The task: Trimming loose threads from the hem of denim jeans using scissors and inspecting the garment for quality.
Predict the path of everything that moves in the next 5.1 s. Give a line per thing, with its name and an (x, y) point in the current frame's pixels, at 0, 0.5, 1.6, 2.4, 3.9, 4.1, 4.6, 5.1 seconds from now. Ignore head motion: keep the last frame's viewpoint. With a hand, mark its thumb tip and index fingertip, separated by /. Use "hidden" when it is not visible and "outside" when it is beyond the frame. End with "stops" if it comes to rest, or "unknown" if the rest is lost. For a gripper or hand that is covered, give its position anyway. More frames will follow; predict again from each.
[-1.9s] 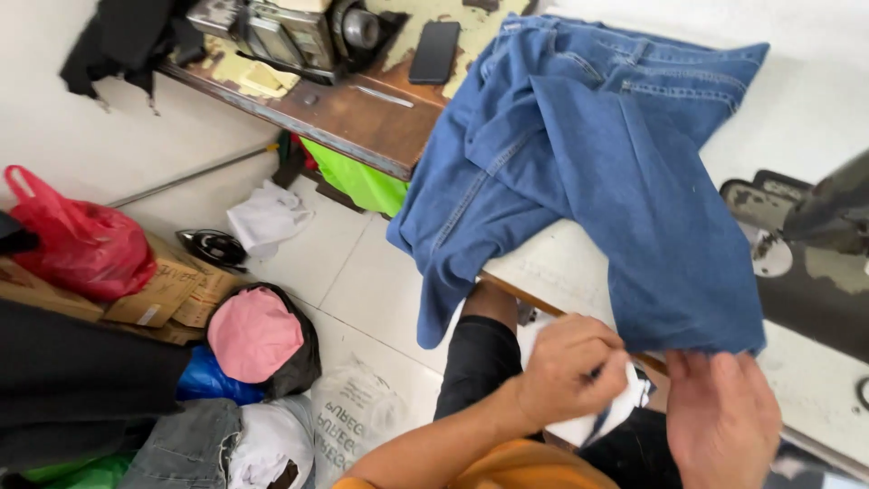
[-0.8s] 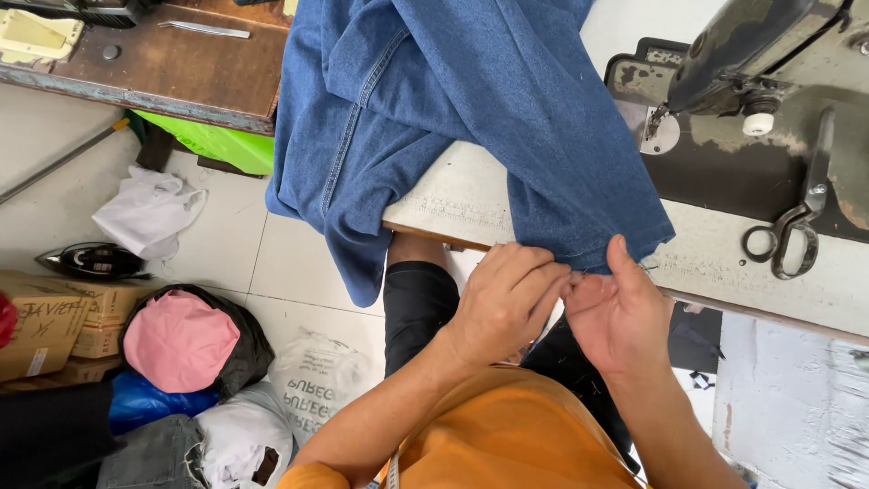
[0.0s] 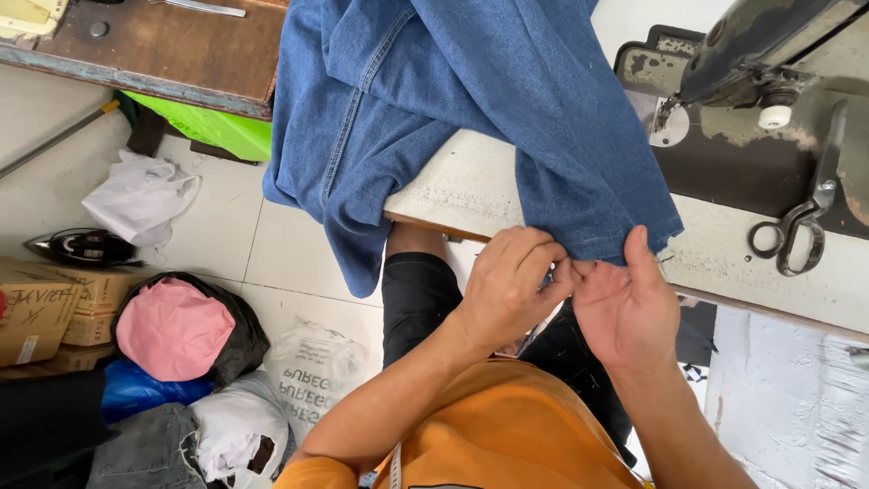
blue denim jeans: (459, 82) (461, 79) (462, 75) (453, 74) (468, 64) (477, 64) (464, 89) (463, 94)
left hand: (566, 254)/(562, 260) (586, 263)/(573, 273) (525, 232)/(526, 245) (620, 266)/(625, 239) (624, 231)/(624, 230) (608, 272)/(579, 294) (597, 259)/(601, 249) (583, 249)/(586, 255)
right hand: (653, 226)/(585, 216) (648, 222)/(570, 246) (582, 272)/(566, 275) (706, 208)/(638, 179) (610, 256)/(600, 248) (652, 219)/(647, 219) (651, 247)/(641, 259) (648, 244)/(635, 255)

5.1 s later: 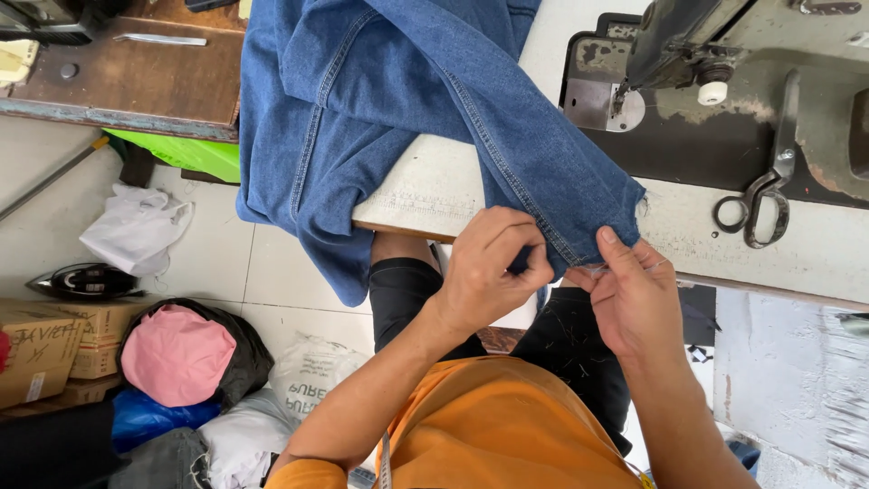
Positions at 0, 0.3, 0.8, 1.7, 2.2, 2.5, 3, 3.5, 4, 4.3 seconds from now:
blue denim jeans: (405, 92) (411, 91) (409, 97) (405, 88) (397, 94) (403, 98) (407, 99) (406, 104) (400, 104) (387, 96)
left hand: (539, 234)/(541, 239) (522, 256)/(514, 279) (570, 272)/(569, 271) (551, 272)/(539, 268) (491, 273)/(495, 256) (525, 244)/(530, 239) (544, 283)/(534, 286) (550, 268)/(548, 266) (465, 290)/(468, 307) (397, 256)/(423, 274)
right hand: (604, 222)/(593, 234) (602, 246)/(597, 240) (583, 266)/(584, 257) (574, 262)/(563, 244) (552, 247)/(558, 268) (551, 264)/(553, 284) (580, 276)/(570, 297) (563, 285)/(555, 288) (558, 273)/(553, 287) (638, 190)/(586, 160)

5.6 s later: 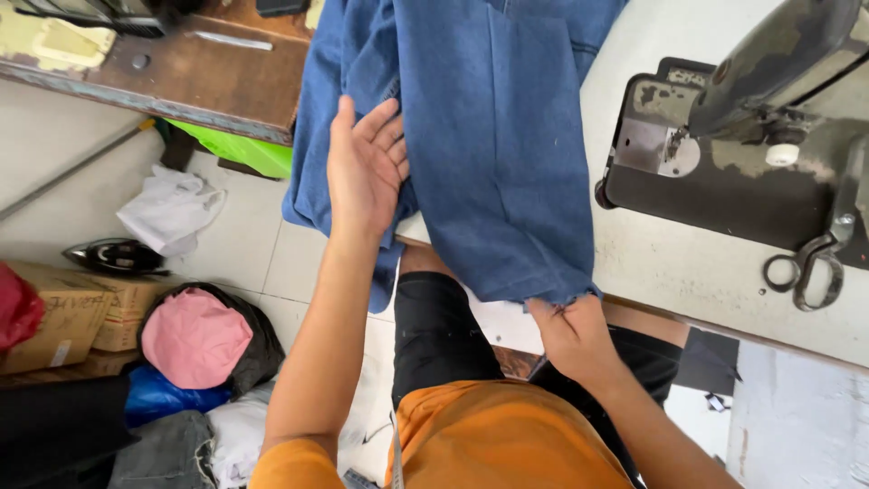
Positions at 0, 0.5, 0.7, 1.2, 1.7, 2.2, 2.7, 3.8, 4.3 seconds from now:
blue denim jeans: (455, 115) (466, 111) (467, 104) (523, 68) (452, 115) (453, 125) (443, 128) (445, 123) (447, 130)
large metal tailor's scissors: (834, 238) (834, 238) (834, 238) (834, 238) (834, 238) (836, 229) (732, 286) (659, 285) (829, 267)
left hand: (351, 104)/(400, 101) (587, 9)/(521, 41) (555, 48)/(541, 43) unknown
right hand: (531, 307)/(562, 328) (527, 286)/(510, 252) (560, 282)/(525, 246) (551, 246)/(572, 262) (583, 243)/(551, 223) (782, 201)/outside (646, 254)/(646, 256) (563, 258)/(586, 271) (688, 259)/(676, 239)

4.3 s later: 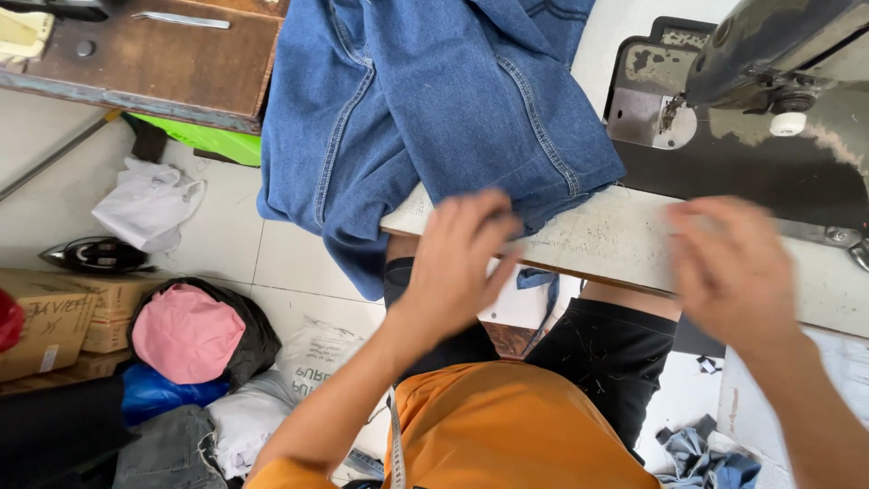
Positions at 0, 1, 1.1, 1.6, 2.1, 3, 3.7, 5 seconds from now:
blue denim jeans: (418, 109) (414, 108) (415, 107) (422, 106) (417, 104) (457, 37) (457, 84) (449, 86)
left hand: (512, 247)/(511, 234) (515, 224)/(510, 217) (514, 219)/(504, 217) (471, 180)/(477, 173) (500, 211)/(492, 218) (371, 82)/(368, 46) (586, 171)/(586, 177) (628, 195)/(618, 176)
right hand: (681, 238)/(668, 216) (529, 211)/(528, 209) (528, 214)/(528, 211) (523, 213)/(531, 214) (529, 196)/(532, 200) (531, 218)/(541, 216) (586, 242)/(599, 219) (609, 239)/(602, 227)

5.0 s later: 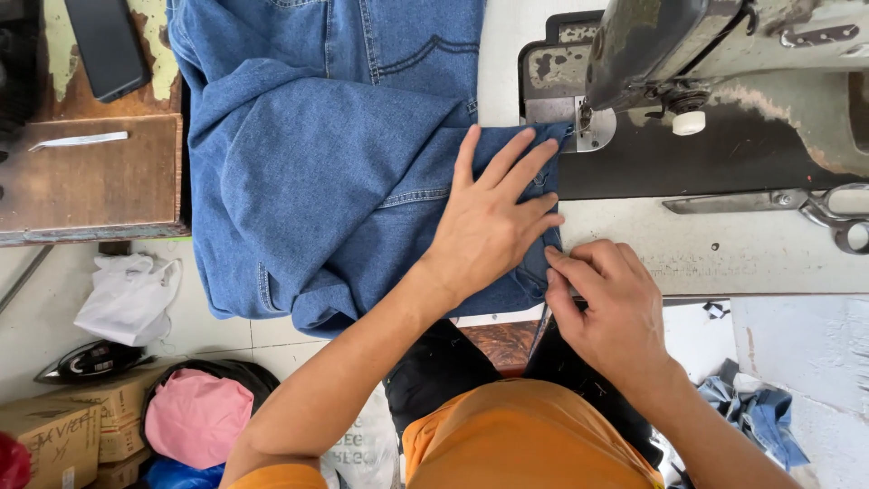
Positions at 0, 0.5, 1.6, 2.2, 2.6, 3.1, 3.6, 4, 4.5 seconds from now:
blue denim jeans: (353, 156) (347, 160) (342, 167) (353, 122) (357, 96) (355, 103) (360, 99) (364, 112) (355, 133)
left hand: (564, 218)/(552, 199) (560, 261)/(552, 190) (557, 256)/(552, 188) (564, 207)/(562, 133) (588, 157)/(587, 84) (604, 151)/(600, 83) (601, 148)/(597, 88) (567, 119)/(585, 53) (380, 185)/(393, 169)
right hand: (558, 267)/(548, 256) (571, 228)/(577, 233) (715, 314)/(709, 333) (591, 141)/(615, 113) (636, 144)/(629, 106) (644, 105)/(658, 104) (640, 103)/(648, 115) (634, 154)/(624, 132) (586, 225)/(574, 216)

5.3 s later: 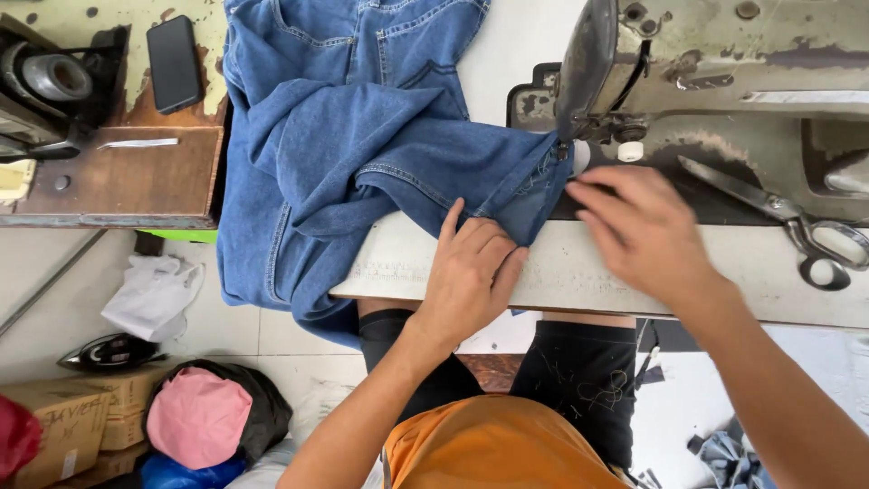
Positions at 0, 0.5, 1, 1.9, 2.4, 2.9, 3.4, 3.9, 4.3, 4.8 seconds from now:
left hand: (524, 251)/(514, 260) (539, 271)/(531, 271) (560, 262)/(546, 271) (547, 213)/(548, 197) (546, 186)/(544, 171) (494, 174)/(529, 123) (391, 207)/(402, 162) (527, 249)/(525, 233) (520, 253)/(511, 255) (517, 252)/(508, 260)
right hand: (587, 208)/(576, 186) (552, 214)/(553, 216) (559, 250)/(550, 239) (556, 251)/(555, 247) (563, 216)/(562, 214) (568, 188)/(556, 182) (554, 251)/(544, 232) (528, 277)/(529, 271) (559, 203)/(551, 201) (541, 197)/(558, 197)

